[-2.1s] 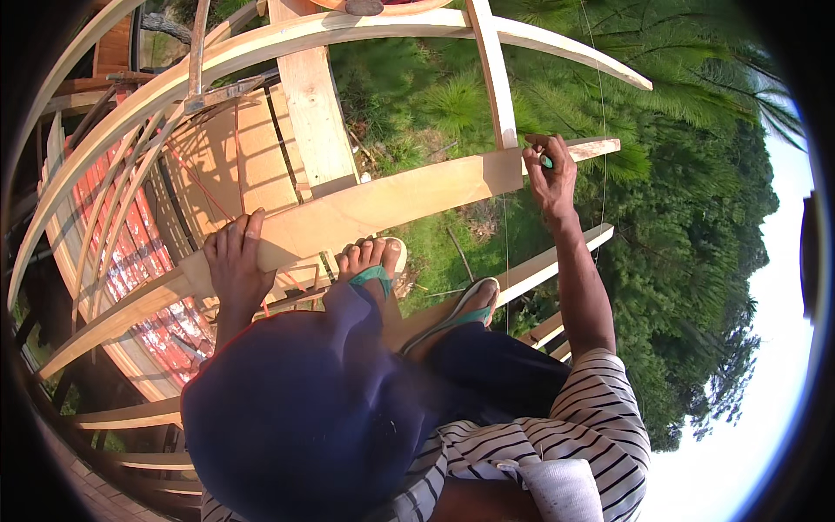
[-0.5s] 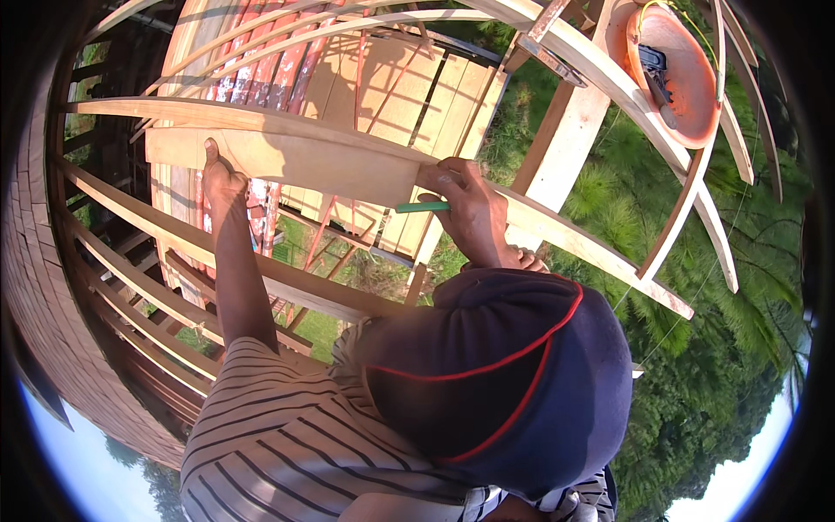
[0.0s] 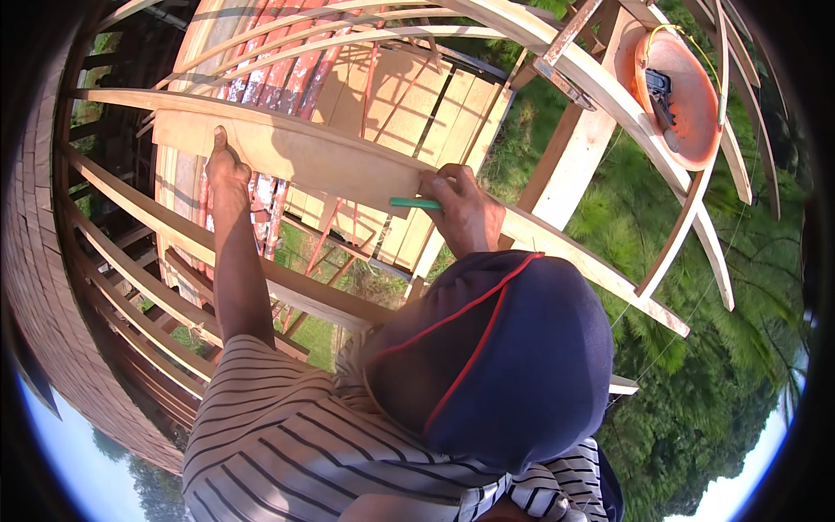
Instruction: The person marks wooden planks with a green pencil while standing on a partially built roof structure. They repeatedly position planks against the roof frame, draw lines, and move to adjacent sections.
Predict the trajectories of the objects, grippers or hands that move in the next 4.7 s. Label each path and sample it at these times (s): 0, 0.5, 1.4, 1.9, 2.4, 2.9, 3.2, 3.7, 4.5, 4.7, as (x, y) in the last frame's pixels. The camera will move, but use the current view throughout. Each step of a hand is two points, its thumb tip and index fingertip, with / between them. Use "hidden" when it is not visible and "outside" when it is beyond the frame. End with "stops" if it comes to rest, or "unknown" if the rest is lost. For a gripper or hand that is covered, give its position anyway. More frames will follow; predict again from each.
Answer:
flat light wooden plank: (298, 151) (295, 150) (278, 133) (284, 123) (283, 128) (270, 132) (293, 142) (295, 137) (291, 146) (294, 151)
green pencil: (415, 202) (419, 200) (444, 192) (458, 187) (452, 195) (453, 201) (454, 205) (534, 119) (625, 220) (587, 232)
left hand: (220, 127)/(225, 125) (225, 122)/(226, 120) (258, 102)/(215, 99) (266, 92)/(253, 80) (269, 93)/(266, 104) (263, 93)/(261, 101) (255, 97)/(257, 95) stops
right hand: (424, 204)/(426, 182) (426, 203)/(429, 178) (454, 190)/(464, 169) (469, 176)/(480, 168) (465, 194)/(473, 172) (454, 204)/(452, 179) (450, 211)/(451, 177) (502, 114)/(486, 119) (593, 235)/(593, 227) (566, 244)/(568, 228)

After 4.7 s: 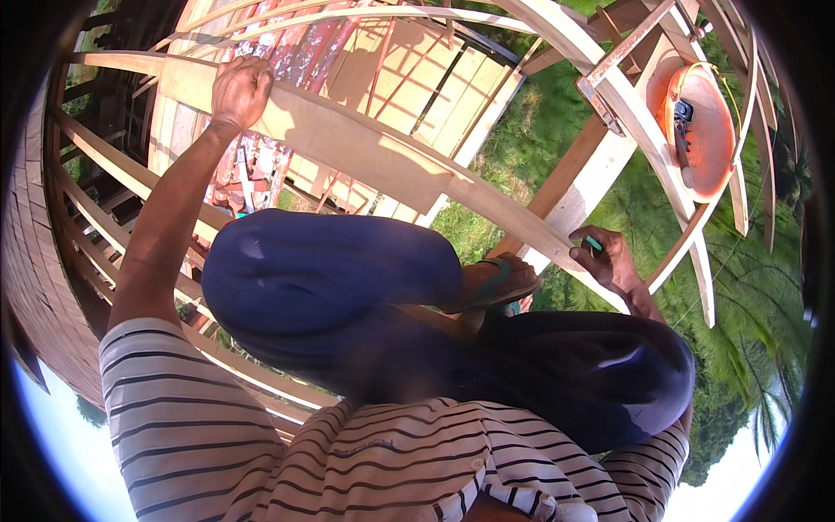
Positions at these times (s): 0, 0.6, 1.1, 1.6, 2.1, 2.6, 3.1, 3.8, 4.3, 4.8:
flat light wooden plank: (308, 127) (311, 131) (289, 112) (283, 104) (294, 96) (291, 96) (268, 105) (276, 102) (269, 106) (269, 114)
green pencil: (594, 244) (640, 171) outside outside (167, 40) (174, 37) (166, 49) (164, 42) outside (504, 139)
left hand: (268, 70)/(266, 66) (267, 74)/(264, 74) (285, 82)/(279, 85) (294, 77)/(287, 85) (309, 75)/(303, 82) (310, 77)/(301, 84) (303, 85)/(293, 89) (301, 83)/(292, 86) (299, 84)/(287, 89) (307, 97)/(288, 98)
right hand: (573, 253)/(576, 237) (631, 159)/(601, 151) outside (199, 9)/(200, 12) (171, 56)/(173, 54) (180, 55)/(182, 53) (175, 63)/(175, 59) (170, 61)/(171, 58) (203, 12)/(205, 13) (474, 99)/(471, 104)

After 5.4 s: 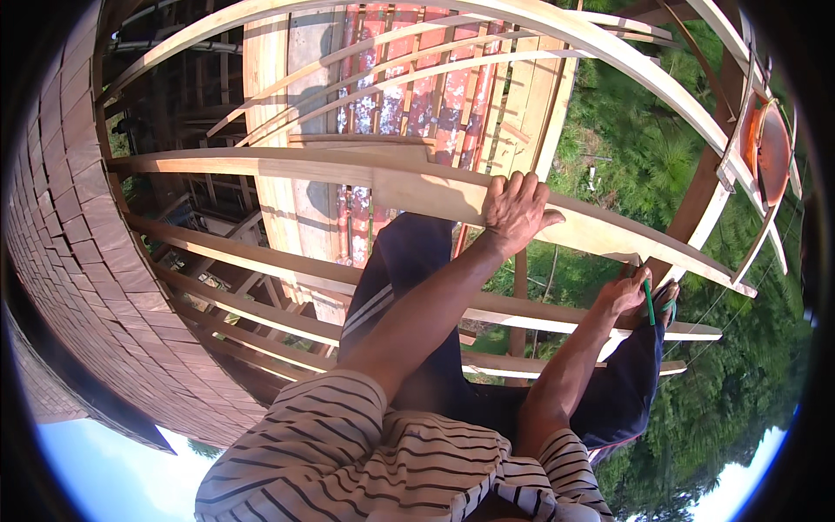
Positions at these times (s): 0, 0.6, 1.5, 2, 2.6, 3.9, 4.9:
flat light wooden plank: (519, 217) (296, 198) (287, 181) (286, 178) (291, 178) (276, 174) (272, 173)
green pencil: (648, 300) (520, 242) (444, 217) (415, 228) (419, 228) (451, 214) (461, 214)
left hand: (558, 220)/(538, 198) (284, 172)/(269, 174) (265, 158)/(244, 161) (262, 148)/(245, 154) (266, 148)/(249, 156) (278, 134)/(273, 137) (277, 142)/(271, 144)
right hand: (647, 267)/(640, 267) (487, 218)/(491, 218) (418, 193)/(424, 195) (403, 195)/(411, 192) (407, 195)/(412, 196) (426, 187)/(434, 191) (433, 195)/(439, 195)

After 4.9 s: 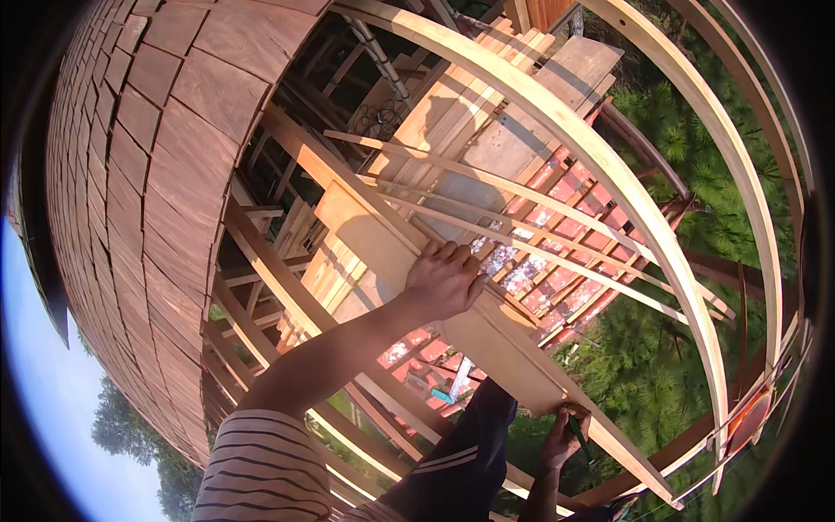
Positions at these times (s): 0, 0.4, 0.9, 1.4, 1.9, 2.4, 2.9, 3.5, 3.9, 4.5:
flat light wooden plank: (450, 303) (456, 318) (458, 329) (447, 321) (463, 322) (454, 291) (454, 306) (457, 310) (451, 302) (455, 311)
green pencil: (578, 435) (555, 440) (554, 446) (543, 434) (552, 425) (560, 416) (569, 423) stops
left hand: (478, 278)/(468, 272) (458, 267)/(448, 265) (455, 262)/(443, 260) (453, 259)/(440, 257) (453, 256)/(440, 252) (468, 251)/(458, 246) (476, 267)/(467, 262) (474, 265)/(463, 260) stops
right hand: (565, 409)/(567, 410) (551, 408)/(556, 406) (547, 410)/(556, 411) (542, 407)/(553, 403) (534, 403)/(545, 397) (561, 394)/(563, 389) (563, 398)/(565, 395) stops

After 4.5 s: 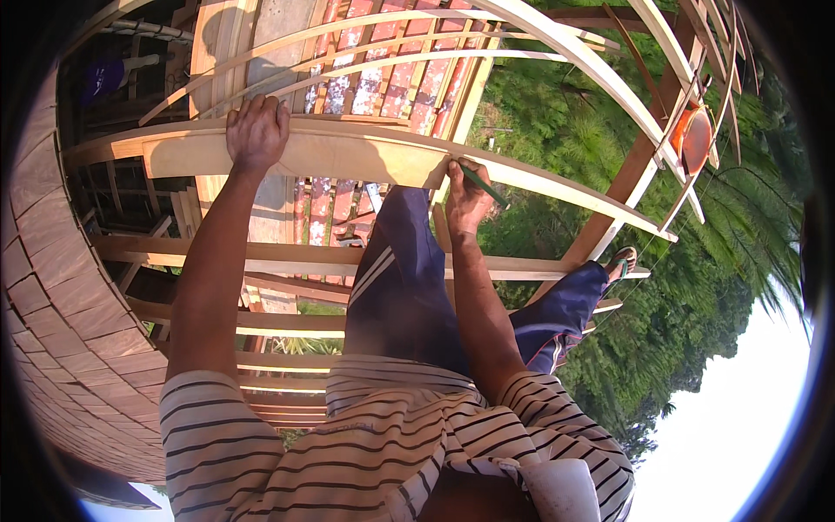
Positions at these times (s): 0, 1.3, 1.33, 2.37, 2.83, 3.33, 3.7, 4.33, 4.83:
flat light wooden plank: (300, 155) (265, 143) (267, 144) (267, 149) (260, 143) (271, 150) (298, 155) (288, 147) (290, 147)
green pencil: (480, 183) (378, 165) (379, 165) (380, 169) (379, 171) (376, 172) (394, 384) (341, 233) (330, 262)
left hand: (284, 105)/(274, 110) (296, 107)/(285, 110) (296, 107)/(285, 110) (161, 149)/(161, 158) (163, 121)/(142, 120) (201, 100)/(194, 117) (201, 100)/(193, 111) (204, 101)/(198, 119) (205, 99)/(200, 115)
right hand: (454, 165)/(458, 167) (385, 181)/(402, 128) (386, 183)/(398, 127) (386, 180)/(397, 131) (389, 182)/(397, 131) (378, 193)/(395, 135) (303, 330)/(283, 298) (301, 233)/(294, 232) (307, 252)/(308, 242)

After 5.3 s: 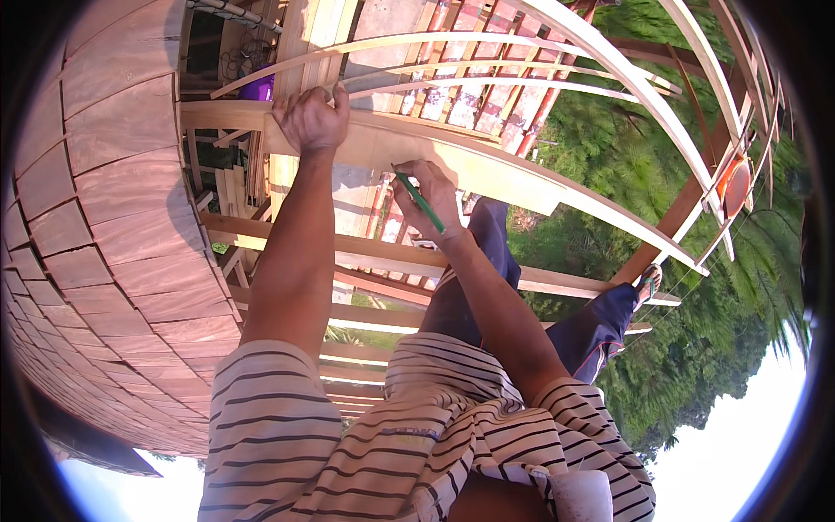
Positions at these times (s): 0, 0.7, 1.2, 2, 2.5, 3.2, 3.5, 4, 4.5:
green pencil: (419, 200) (390, 179) (407, 177) (429, 190) (435, 99) (430, 95) (428, 96) (428, 97) (436, 136)
right hand: (400, 184)/(404, 171) (379, 162)/(379, 150) (390, 160)/(393, 149) (401, 173)/(404, 162) (403, 111)/(400, 115) (397, 112)/(400, 123) (395, 112)/(397, 122) (394, 113)/(398, 122) (402, 118)/(405, 118)

